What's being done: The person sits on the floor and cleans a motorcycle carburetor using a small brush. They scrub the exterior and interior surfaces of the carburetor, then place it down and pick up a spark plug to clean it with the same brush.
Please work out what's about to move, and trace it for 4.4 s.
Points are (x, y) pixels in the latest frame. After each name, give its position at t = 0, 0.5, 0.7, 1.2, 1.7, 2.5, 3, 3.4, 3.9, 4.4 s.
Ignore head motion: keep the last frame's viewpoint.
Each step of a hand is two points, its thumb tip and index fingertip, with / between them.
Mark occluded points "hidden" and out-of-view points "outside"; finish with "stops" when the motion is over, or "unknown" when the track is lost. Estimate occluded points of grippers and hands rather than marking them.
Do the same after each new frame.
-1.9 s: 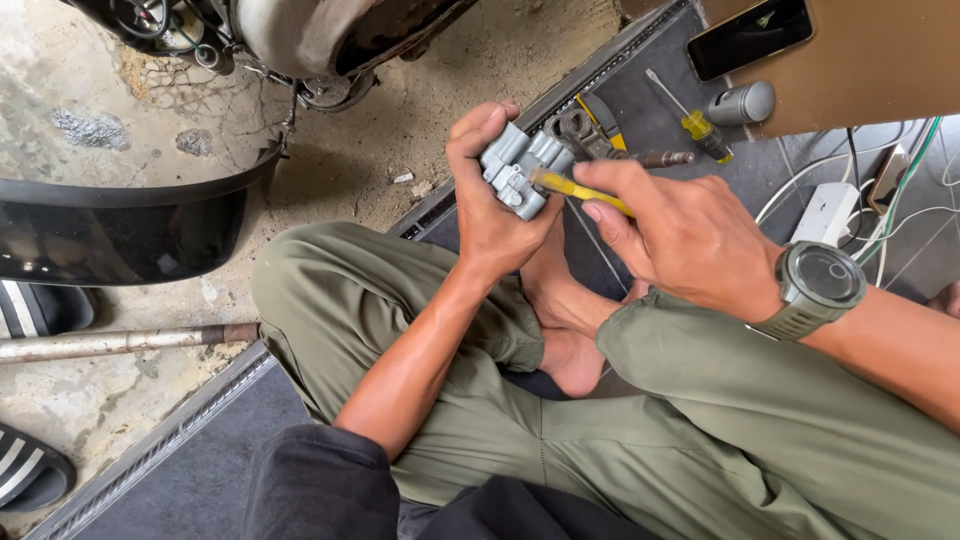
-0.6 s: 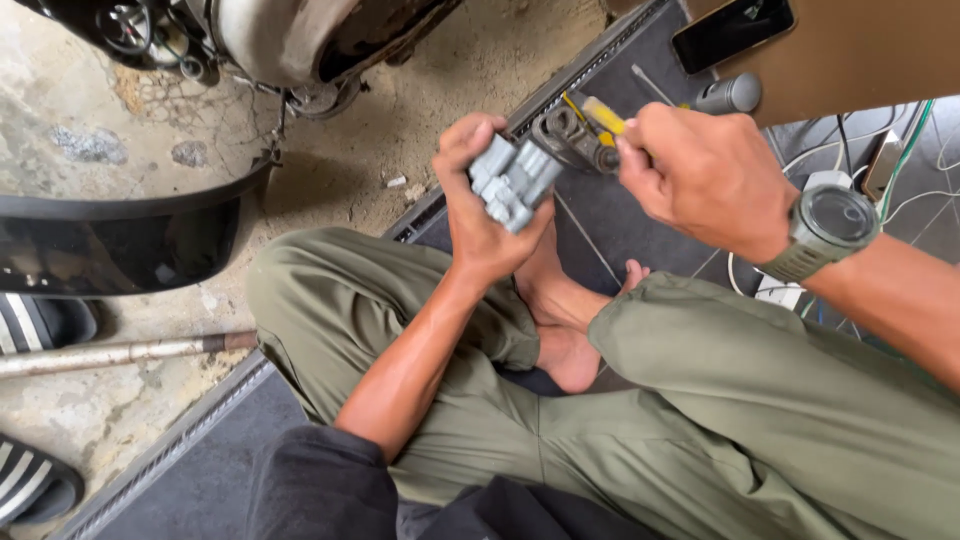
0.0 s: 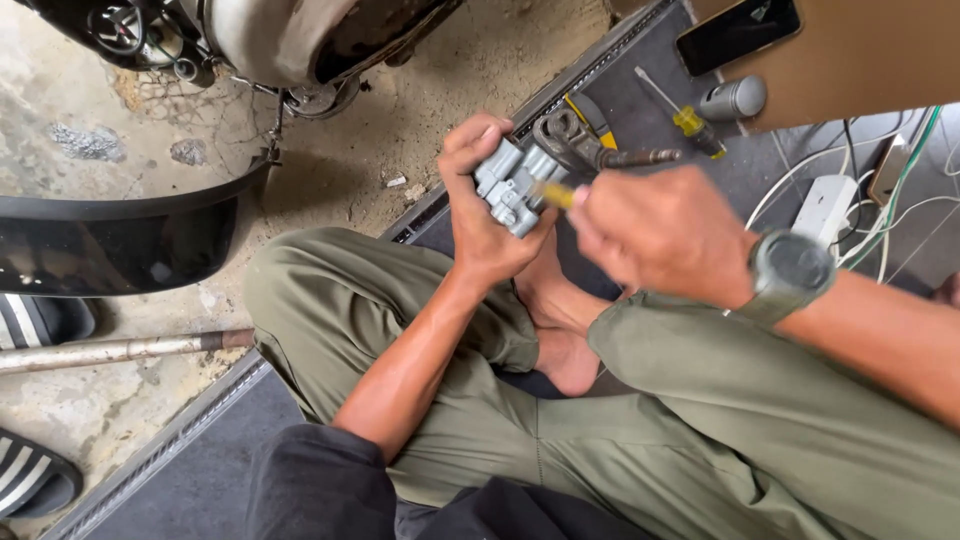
small yellow wire brush: (585, 204) (581, 206) (631, 157) (608, 154) (580, 196) (580, 188) (587, 184) (621, 170) (633, 148) (633, 154)
left hand: (557, 201)/(496, 136) (561, 187)/(496, 132) (551, 183)/(494, 130) (547, 183)/(494, 127) (554, 189)/(497, 126) (545, 180)/(488, 121) (552, 181)/(500, 121) (550, 179)/(506, 123) (463, 145)/(507, 124) (442, 141)/(517, 124)
right hand: (579, 213)/(614, 224) (581, 217)/(613, 240) (616, 156)/(648, 179) (599, 162)/(638, 192) (583, 204)/(617, 221) (579, 199)/(614, 223) (585, 191)/(626, 209) (609, 162)/(651, 186) (617, 150)/(633, 141) (608, 156)/(618, 151)

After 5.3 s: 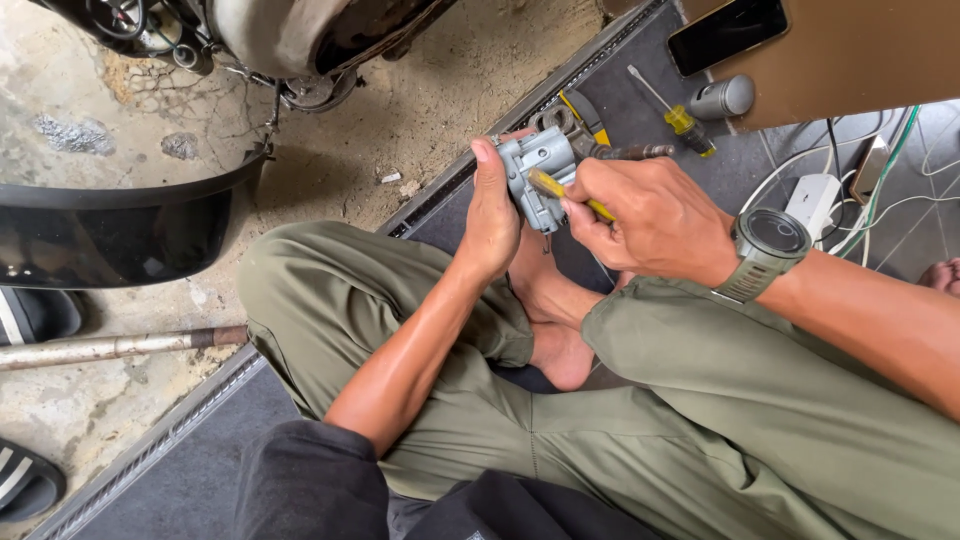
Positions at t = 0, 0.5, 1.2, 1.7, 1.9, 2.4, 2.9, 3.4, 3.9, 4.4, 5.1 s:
gray metal carburetor: (537, 172) (536, 174) (522, 167) (527, 166) (534, 171) (528, 164) (527, 171) (519, 166) (507, 180) (514, 178) (510, 173)
small yellow wire brush: (593, 204) (578, 198) (577, 191) (672, 141) (648, 151) (658, 146) (654, 155) (634, 168) (696, 137) (699, 137) (677, 149)
left hand: (479, 153)/(540, 131) (468, 135)/(538, 147) (454, 137)/(524, 128) (470, 135)/(518, 128) (484, 144)/(517, 147) (476, 139)/(513, 130) (474, 148)/(517, 134) (456, 138)/(512, 125) (432, 130)/(529, 142) (440, 140)/(540, 123) (446, 123)/(548, 106)
right hand: (572, 197)/(590, 213) (573, 199)/(593, 215) (580, 189)/(609, 212) (626, 145)/(652, 161) (604, 165)/(624, 180) (596, 164)/(627, 176) (600, 171)/(623, 182) (574, 185)/(605, 196) (643, 137)/(660, 146) (656, 137)/(672, 141) (636, 153)/(647, 149)

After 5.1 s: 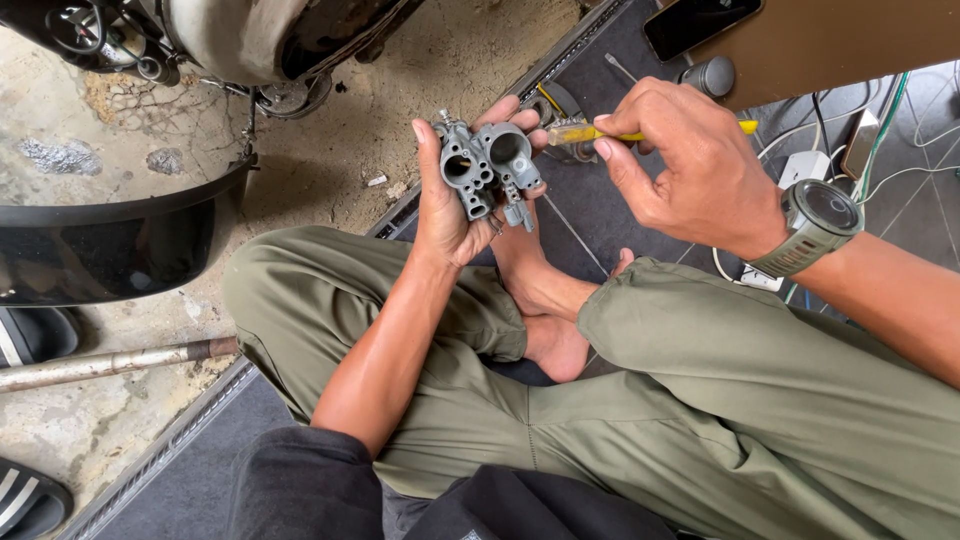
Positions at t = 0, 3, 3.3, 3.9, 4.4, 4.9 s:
gray metal carburetor: (486, 168) (655, 317) (630, 283) (554, 204) (521, 180) (535, 179)
small yellow wire brush: (645, 132) hidden (686, 167) (618, 150) (626, 130) (624, 134)
left hand: (417, 122)/(519, 99) (591, 249)/(637, 242) (585, 226)/(615, 225) (555, 170)/(498, 180) (511, 158)/(464, 166) (530, 156)/(486, 153)
right hand: (606, 139)/(615, 134) (943, 206)/(926, 209) (668, 163)/(667, 149) (596, 163)/(591, 154) (607, 152)/(605, 136) (605, 158)/(607, 137)

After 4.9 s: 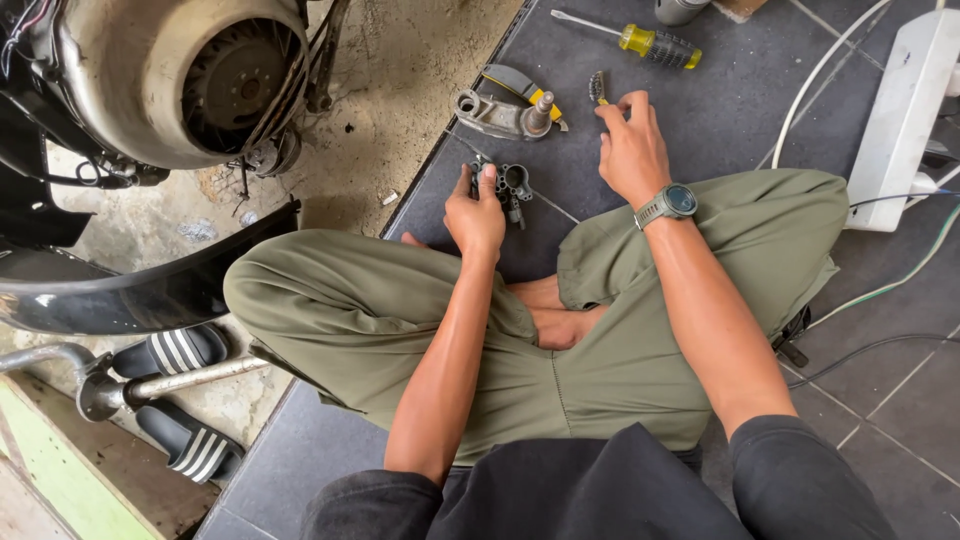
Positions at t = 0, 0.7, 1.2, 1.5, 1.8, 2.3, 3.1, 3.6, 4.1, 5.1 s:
metal arm with axle shaft: (506, 117) (506, 117) (506, 117) (506, 117) (511, 120) (523, 120) (524, 124) (525, 120) (530, 118) (516, 101)
yellow utility knife: (526, 90) (526, 90) (526, 90) (526, 90) (530, 94) (540, 76) (551, 79) (552, 76) (560, 91) (618, 112)
left hand: (489, 167)/(466, 169) (489, 167)/(469, 166) (475, 139)/(476, 64) (477, 138)/(484, 92) (487, 142)/(495, 91) (536, 160)/(535, 98) (520, 149)/(526, 111) (519, 145)/(521, 107) (519, 145)/(517, 106) (528, 146)/(518, 102)
right hand: (606, 135)/(599, 113) (598, 108)/(594, 95) (554, 105)/(545, 96) (562, 122)/(530, 89) (559, 115)/(528, 107) (555, 104)/(550, 89) (564, 99)/(558, 99) (564, 98)/(557, 102) (566, 120)/(559, 117) (597, 146)/(613, 113)

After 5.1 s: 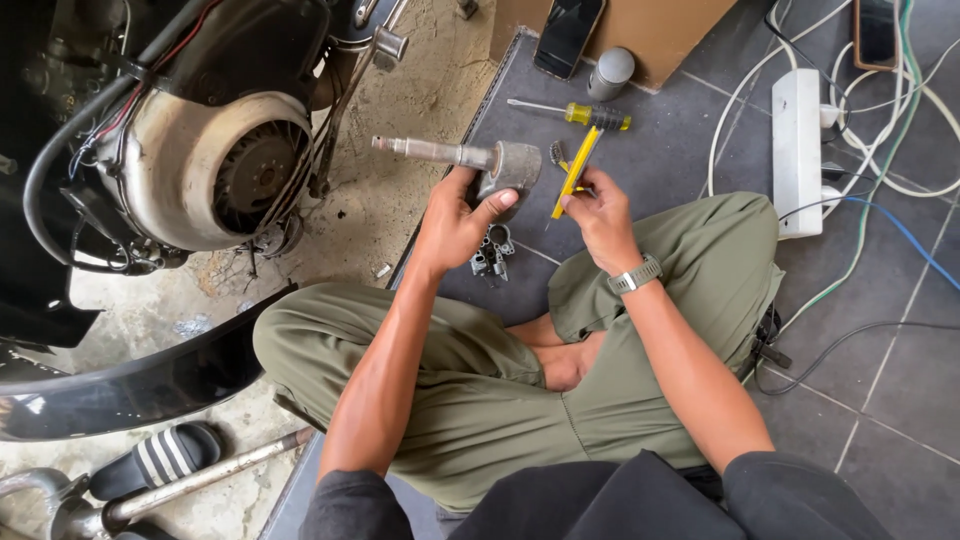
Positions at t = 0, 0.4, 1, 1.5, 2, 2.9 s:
metal arm with axle shaft: (495, 162) (464, 161) (457, 171) (468, 188) (467, 193) (473, 194)
yellow utility knife: (576, 171) (588, 187) (578, 191) (626, 200) (590, 224) (589, 241)
left hand: (511, 194)/(497, 163) (497, 194)/(480, 166) (499, 200)/(468, 183) stops
right hand: (564, 197)/(573, 170) (560, 200)/(577, 177) (557, 204)/(568, 183) (573, 207)/(612, 178) (522, 213)/(558, 193) (528, 218)/(565, 203)

